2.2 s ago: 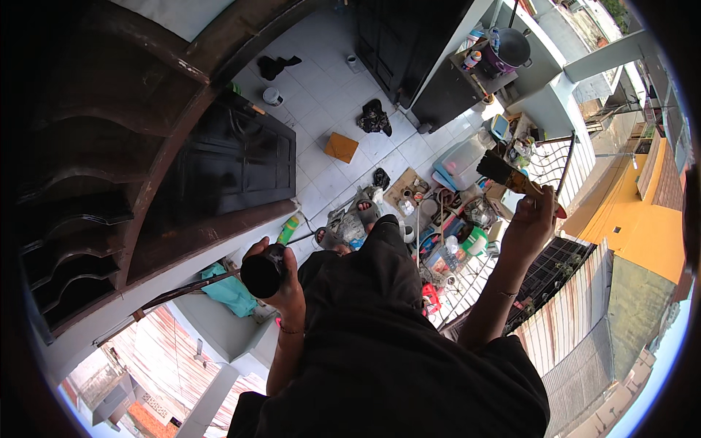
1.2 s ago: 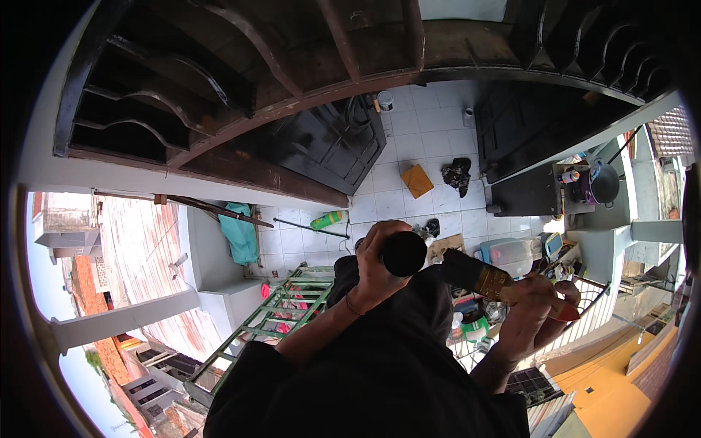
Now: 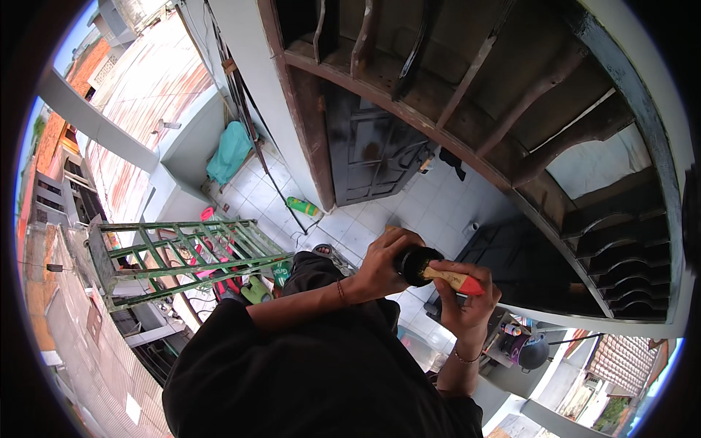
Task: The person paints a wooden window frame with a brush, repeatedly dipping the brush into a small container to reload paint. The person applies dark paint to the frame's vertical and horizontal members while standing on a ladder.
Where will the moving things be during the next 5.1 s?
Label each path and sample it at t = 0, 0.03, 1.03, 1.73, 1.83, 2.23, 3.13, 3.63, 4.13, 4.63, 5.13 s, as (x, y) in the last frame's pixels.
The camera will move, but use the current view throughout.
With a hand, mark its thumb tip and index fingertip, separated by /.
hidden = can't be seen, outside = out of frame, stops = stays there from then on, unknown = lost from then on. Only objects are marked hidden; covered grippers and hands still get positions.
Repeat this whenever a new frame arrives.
paintbrush with red-tipped wooden handle: (444, 277) (443, 276) (404, 218) (356, 160) (355, 157) (355, 152) (349, 91) (275, 20) outside outside outside
small can of black paint: (417, 265) (417, 264) (377, 210) (329, 167) (328, 165) (317, 158) (293, 162) (292, 171) (294, 190) (302, 196) (304, 199)
left hand: (419, 276)/(422, 245) (419, 275)/(422, 244) (385, 225)/(373, 193) (340, 177)/(324, 151) (338, 175)/(322, 149) (328, 169)/(312, 143) (302, 170)/(287, 148) (303, 175)/(287, 158) (306, 191)/(290, 177) (310, 198)/(296, 182) (312, 201)/(299, 186)
right hand: (431, 278)/(453, 265) (431, 277)/(452, 263) (417, 227)/(430, 211) (377, 163)/(385, 154) (377, 156)/(385, 148) (377, 149)/(381, 141) (367, 93)/(375, 83) (281, 35)/(273, 21) outside outside outside

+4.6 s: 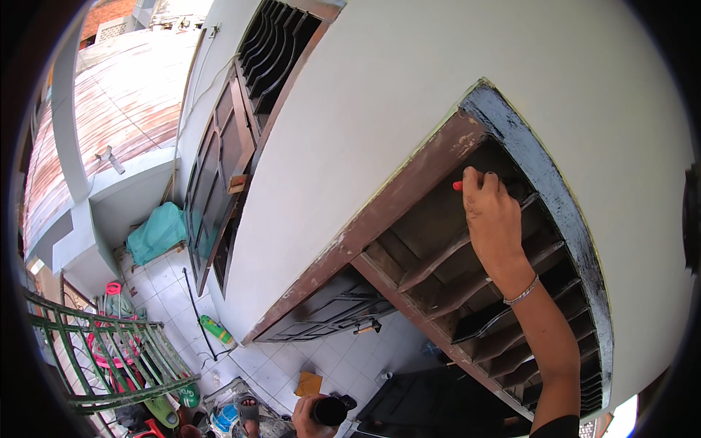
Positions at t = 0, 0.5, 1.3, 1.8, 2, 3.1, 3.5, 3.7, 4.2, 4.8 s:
paintbrush with red-tipped wooden handle: (478, 182) (472, 202) (494, 204) (504, 219) (490, 200) (506, 217) (484, 187) (493, 194) (463, 221) (461, 204)
left hand: (334, 413)/(321, 398) (335, 415)/(323, 401) (334, 415)/(320, 400) (335, 414)/(323, 401) (336, 415)/(326, 402) (337, 414)/(329, 404) stops
right hand: (469, 184)/(477, 183) (457, 194)/(470, 201) (474, 203)/(490, 209) (482, 217)/(496, 221) (470, 202)/(486, 203) (493, 209)/(501, 222) (469, 187)/(481, 189) (480, 191)/(489, 198) (448, 215)/(461, 223) (448, 205)/(459, 209)

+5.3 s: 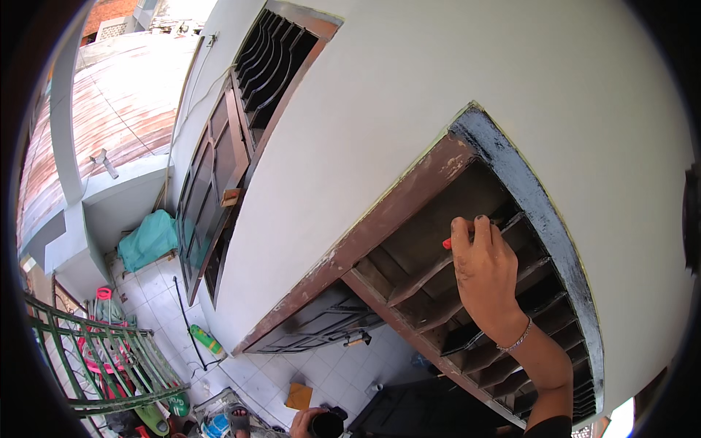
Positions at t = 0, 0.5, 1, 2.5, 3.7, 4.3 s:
paintbrush with red-tipped wooden handle: (471, 231) (465, 263) (444, 256) (469, 253) (448, 227) (433, 253)
right hand: (455, 236)/(465, 240) (453, 260)/(457, 256) (430, 251)/(441, 253) (454, 256)/(458, 261) (437, 237)/(440, 234) (422, 251)/(428, 253)

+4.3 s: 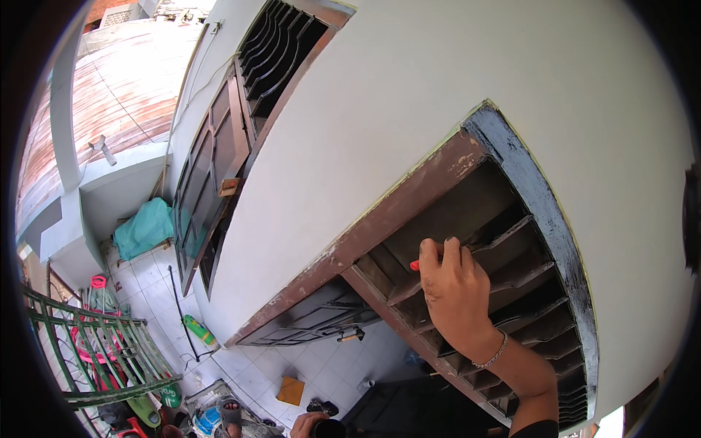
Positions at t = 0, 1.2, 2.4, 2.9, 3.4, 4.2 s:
paintbrush with red-tipped wooden handle: (441, 253) (447, 237) (481, 284) (473, 219) (466, 219) (468, 223)
small can of black paint: (329, 430) (326, 434) (323, 437) outside stops
left hand: (334, 428)/(325, 417) (334, 435)/(322, 421) (333, 437)/(320, 422) outside/(328, 429) stops
right hand: (429, 251)/(437, 253) (432, 246)/(441, 246) (469, 285)/(475, 280) (487, 217)/(470, 207) (474, 220)/(457, 205) (476, 217)/(451, 196)

